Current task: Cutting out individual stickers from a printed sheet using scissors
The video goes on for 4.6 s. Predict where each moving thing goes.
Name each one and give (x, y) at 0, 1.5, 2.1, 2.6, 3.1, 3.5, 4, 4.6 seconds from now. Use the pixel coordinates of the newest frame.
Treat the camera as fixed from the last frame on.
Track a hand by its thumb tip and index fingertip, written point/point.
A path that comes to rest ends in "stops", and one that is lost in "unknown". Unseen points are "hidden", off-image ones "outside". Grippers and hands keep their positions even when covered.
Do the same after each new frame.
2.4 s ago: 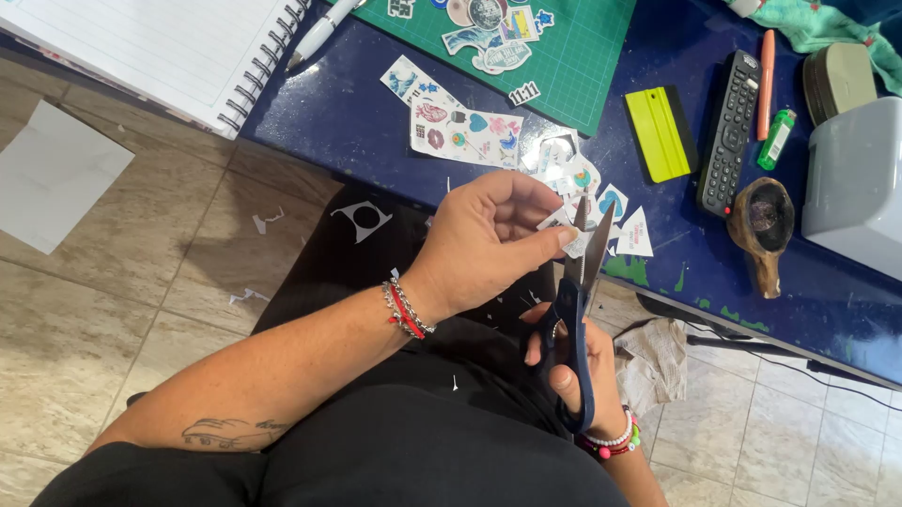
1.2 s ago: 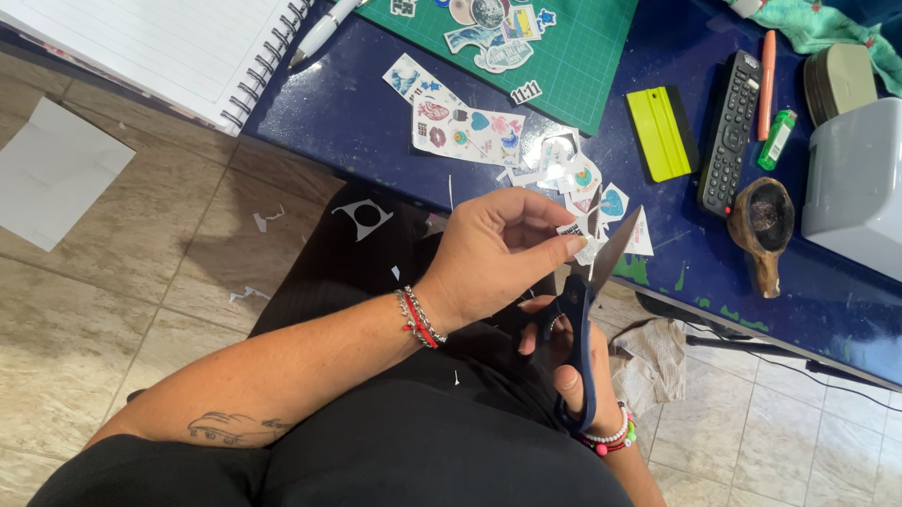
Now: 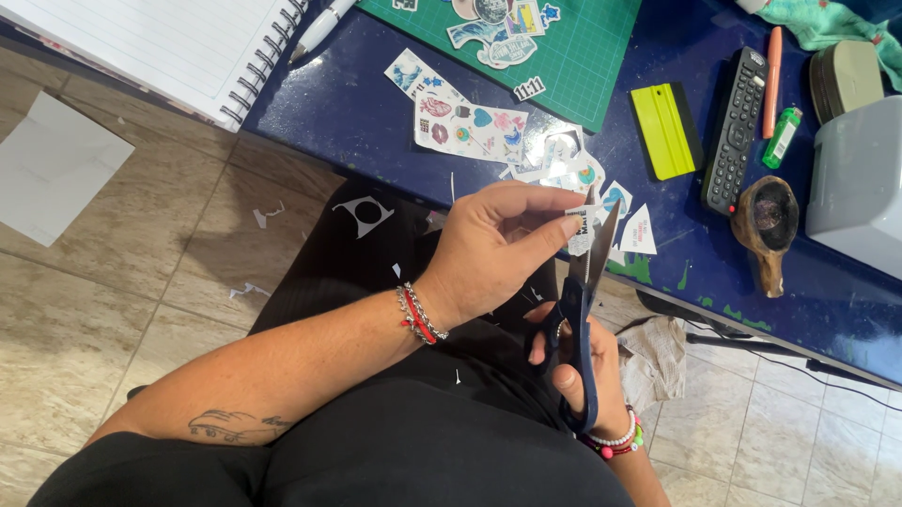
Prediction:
navy-handled scissors: (579, 299) (566, 282) (576, 287) (577, 292) stops
small black-lettered sticker: (582, 225) (572, 193) (578, 221) (585, 246) (583, 252) (593, 234) stops
left hand: (575, 225)/(582, 206) (571, 183)/(571, 166) (571, 229)/(576, 217) (571, 248)/(588, 246) (577, 255)/(575, 247) (584, 242)/(581, 230) stops
right hand: (560, 371)/(531, 321) (537, 328)/(535, 306) (556, 367)/(527, 298) (556, 372)/(532, 303) (560, 369)/(534, 291) (543, 370)/(524, 299) (544, 365)/(537, 341) (544, 365)/(544, 340)

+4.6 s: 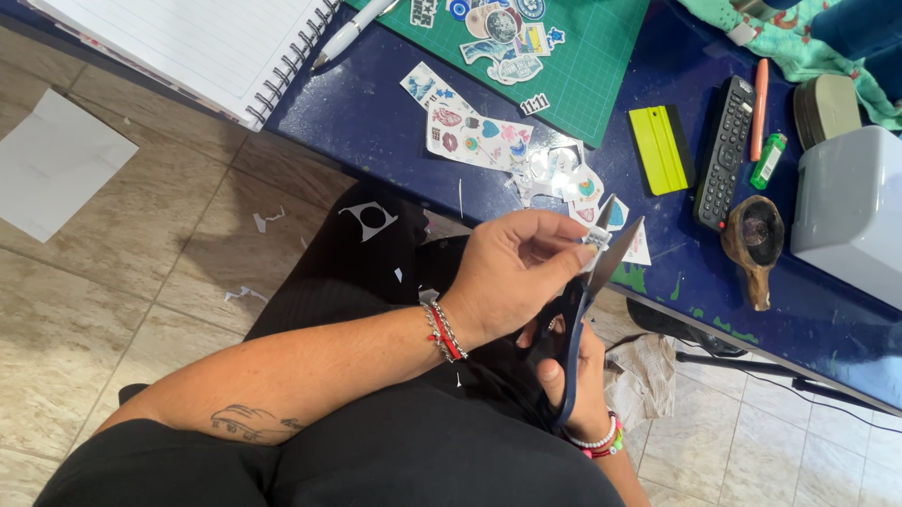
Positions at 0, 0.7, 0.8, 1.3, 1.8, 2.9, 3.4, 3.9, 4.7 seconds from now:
right hand: (547, 364)/(546, 343) (543, 361)/(542, 349) (542, 361)/(543, 349) (542, 360)/(535, 320) (541, 355)/(534, 319) (562, 369)/(538, 312) (565, 367)/(538, 315) (573, 375)/(544, 321) (575, 376)/(543, 330)

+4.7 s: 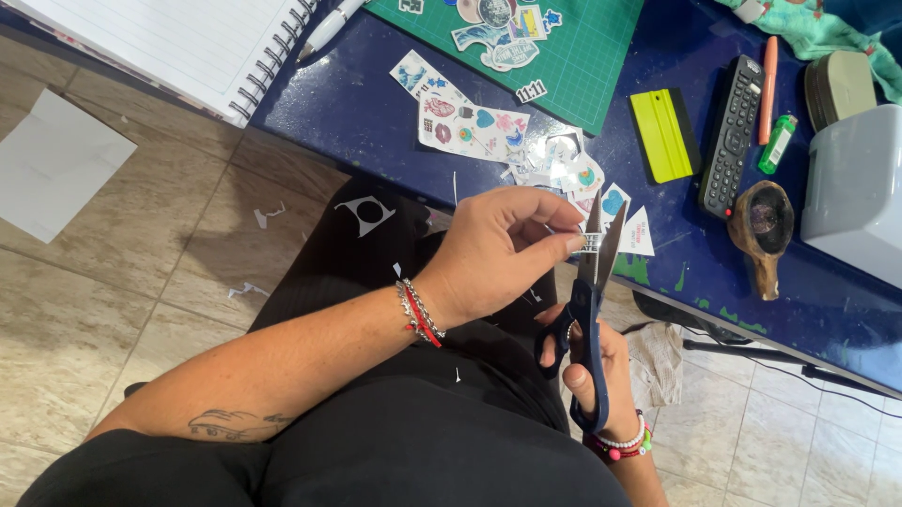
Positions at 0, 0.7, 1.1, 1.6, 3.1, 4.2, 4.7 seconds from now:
navy-handled scissors: (585, 300) (582, 297) (583, 296) (579, 298) (741, 227) (740, 234) (732, 234)
small black-lettered sticker: (589, 242) (584, 247) (586, 246) (578, 244) hidden (498, 7) (498, 7)
small light-blue printed sticker: hidden hidden hidden hidden hidden (552, 175) (582, 139)
left hand: (577, 241)/(578, 228) (573, 241)/(575, 233) (572, 240)/(576, 231) (570, 232)/(578, 220) outside (567, 173)/(564, 151) (579, 115)/(580, 115)
right hand: (572, 373)/(542, 324) (570, 370)/(533, 312) (567, 367)/(536, 315) (560, 369)/(536, 320) (725, 267)/(665, 240) (717, 280)/(667, 243) (695, 273)/(662, 250)

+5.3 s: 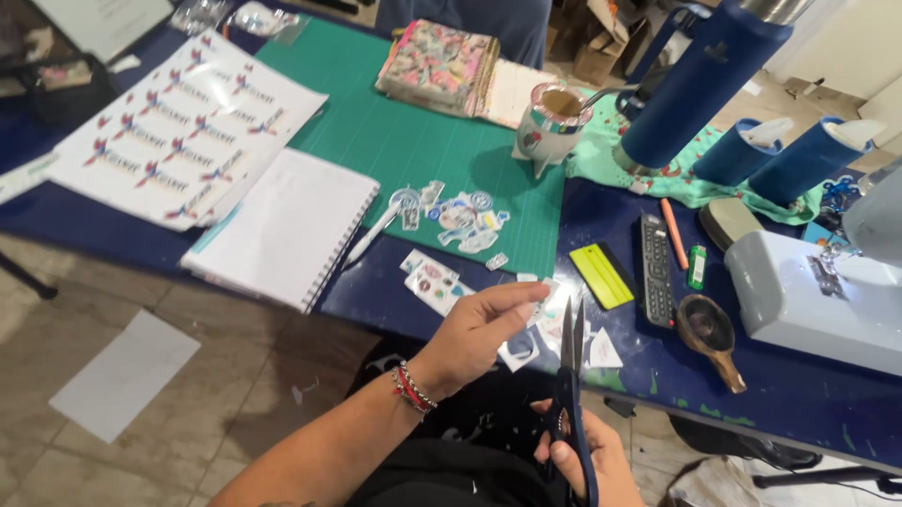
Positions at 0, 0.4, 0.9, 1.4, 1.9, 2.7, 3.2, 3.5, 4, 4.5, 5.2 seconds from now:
navy-handled scissors: (568, 387) (556, 418) (553, 435) (553, 441) (549, 441) (544, 452) (551, 441) (544, 441) (546, 438) stops
moon-phase sticker strip: (547, 300) (530, 338) (532, 357) (528, 362) (528, 360) (527, 362) (537, 385) (533, 388) (532, 379) stops
left hand: (528, 309)/(549, 291) (525, 366)/(532, 312) (515, 373)/(537, 341) (511, 367)/(536, 346) (511, 362)/(534, 341) (520, 373)/(532, 345) (538, 396)/(540, 380) (528, 390)/(540, 377) (527, 386)/(530, 376) (530, 381)/(522, 369) (532, 386)/(525, 367)
right hand: (552, 441)/(535, 408) (538, 473)/(522, 435) (535, 501)/(520, 453) (532, 504)/(518, 456) outside/(515, 461) outside/(509, 457) outside/(521, 472) outside/(529, 488) (536, 505)/(518, 468) (538, 504)/(514, 441) (541, 498)/(509, 437)

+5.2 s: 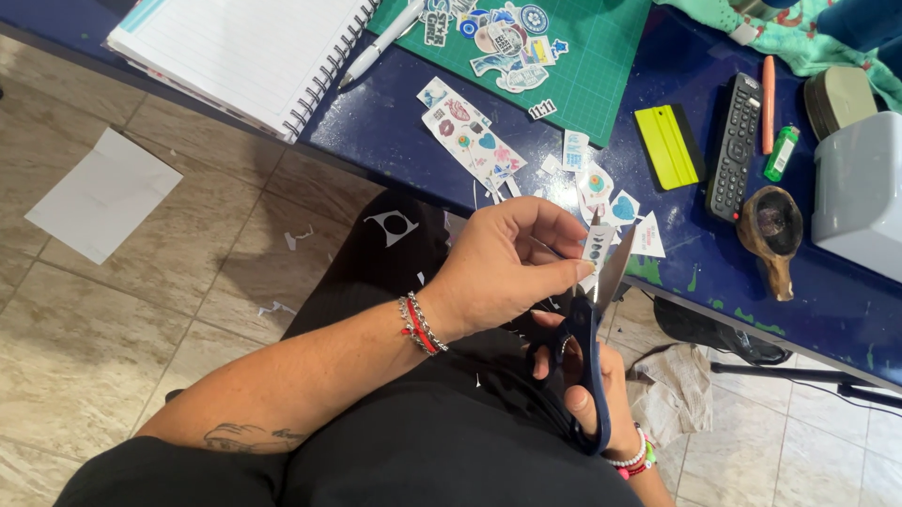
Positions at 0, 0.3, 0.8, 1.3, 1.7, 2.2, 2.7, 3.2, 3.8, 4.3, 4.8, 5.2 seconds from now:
moon-phase sticker strip: (595, 253) (594, 253) (597, 250) (587, 252) (592, 265) (595, 262) (587, 264) (585, 270) (583, 267) (572, 274) (591, 274) (584, 274)
left hand: (588, 268)/(582, 244) (589, 265)/(580, 244) (589, 256)/(584, 238) (584, 252)/(575, 239) (589, 263)/(581, 245) (589, 265)/(579, 252) (580, 266)/(567, 220) (577, 271)/(562, 227) (574, 270)/(555, 226) (565, 278)/(553, 229) (584, 275)/(557, 237) (575, 275)/(557, 228)

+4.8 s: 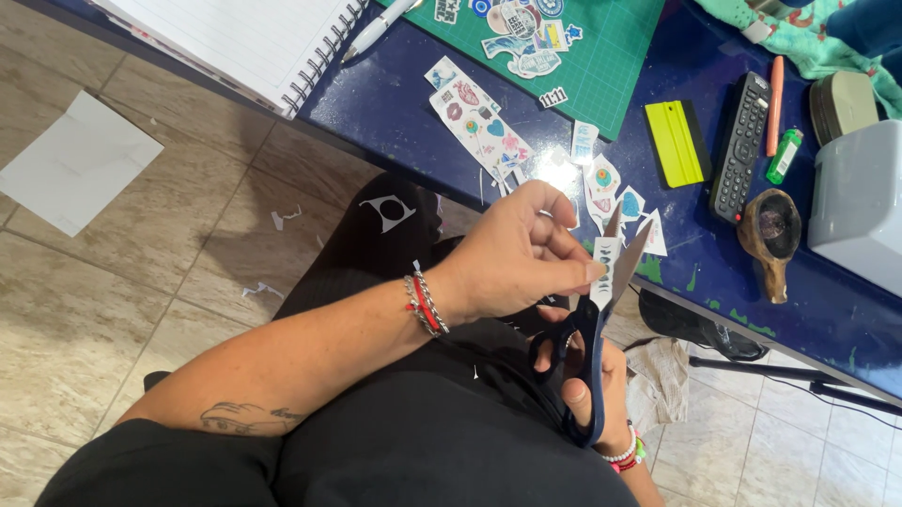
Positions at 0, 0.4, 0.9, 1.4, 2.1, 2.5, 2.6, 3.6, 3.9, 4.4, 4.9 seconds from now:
moon-phase sticker strip: (605, 270) (598, 270) (568, 276) (597, 277) (569, 284) (596, 283) (597, 283) (585, 255) (581, 249) (574, 241) (581, 258)
left hand: (597, 272)/(570, 231) (588, 271)/(571, 221) (548, 272)/(564, 222) (591, 277)/(570, 231) (557, 287)/(567, 231) (590, 283)/(570, 238) (593, 282)/(570, 238) (578, 249)/(591, 247) (565, 242)/(586, 239) (571, 222)/(573, 216) (578, 257)/(577, 255)
right hand: (574, 384)/(543, 314) (574, 387)/(541, 322) (567, 400)/(546, 367) (574, 386)/(541, 319) (569, 401)/(539, 370) (575, 386)/(541, 317) (575, 387)/(544, 317) (574, 386)/(542, 330) (572, 385)/(543, 330) (569, 389)/(538, 335) (573, 386)/(537, 312)

